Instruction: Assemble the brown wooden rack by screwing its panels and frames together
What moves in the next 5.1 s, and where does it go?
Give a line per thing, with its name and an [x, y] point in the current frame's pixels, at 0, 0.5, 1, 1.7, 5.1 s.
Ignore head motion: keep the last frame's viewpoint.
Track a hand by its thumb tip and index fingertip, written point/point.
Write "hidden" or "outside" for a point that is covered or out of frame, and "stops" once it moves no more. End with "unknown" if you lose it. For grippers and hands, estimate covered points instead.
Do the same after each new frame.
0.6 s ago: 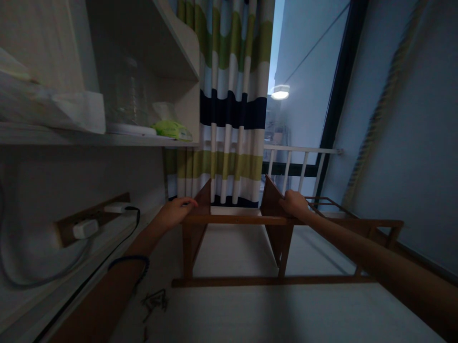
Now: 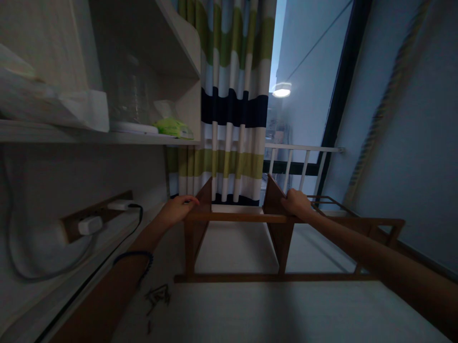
brown wooden shelf panel: [200, 219] [199, 220] [200, 220] [200, 219] [212, 222]
right hand: [284, 200]/[288, 199] [285, 202]/[287, 201] [285, 203]/[286, 201] [282, 204]/[284, 202] [279, 203]/[278, 202]

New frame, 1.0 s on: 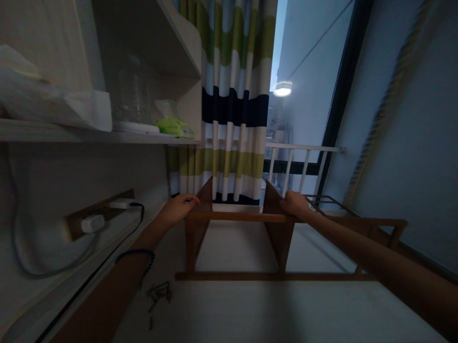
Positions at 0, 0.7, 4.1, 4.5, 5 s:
brown wooden shelf panel: [200, 219] [201, 218] [213, 221] stops

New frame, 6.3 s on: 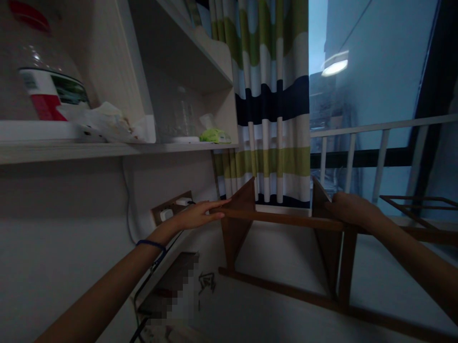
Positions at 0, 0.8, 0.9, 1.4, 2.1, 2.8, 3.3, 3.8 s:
brown wooden shelf panel: [240, 217] [240, 216] [240, 216] [246, 214] [247, 215] [250, 209] [253, 183] [244, 97]
left hand: [222, 214]/[230, 202] [245, 202]/[231, 205] [242, 203]/[233, 203] [241, 197]/[235, 200] [241, 197]/[236, 200] [248, 192]/[242, 194] [245, 175]/[240, 180] [225, 149]/[227, 154]

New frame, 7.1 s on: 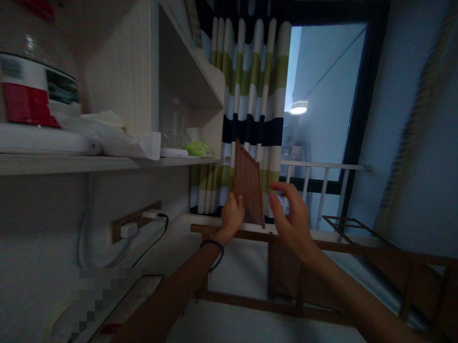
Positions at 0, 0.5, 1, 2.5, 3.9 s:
brown wooden shelf panel: [248, 187] [250, 190] [251, 193] [266, 187] [262, 191]
brown wooden shelf panel: [290, 272] [281, 275] [277, 278] stops
left hand: [239, 198]/[239, 197] [239, 198]/[238, 197] [240, 199]/[238, 198] [239, 213]/[240, 200] [200, 238]/[199, 236]

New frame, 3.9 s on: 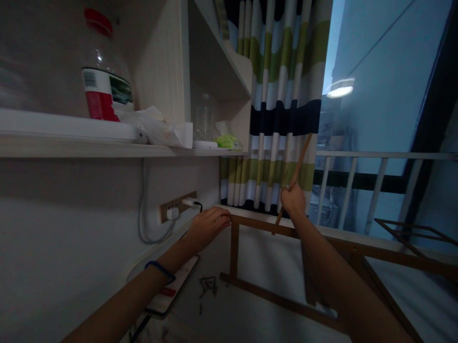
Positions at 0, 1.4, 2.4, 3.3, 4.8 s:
left hand: [229, 225]/[229, 222] [232, 223]/[229, 223] [232, 222]/[229, 224] [211, 268]/[212, 268] [224, 289]/[226, 283]

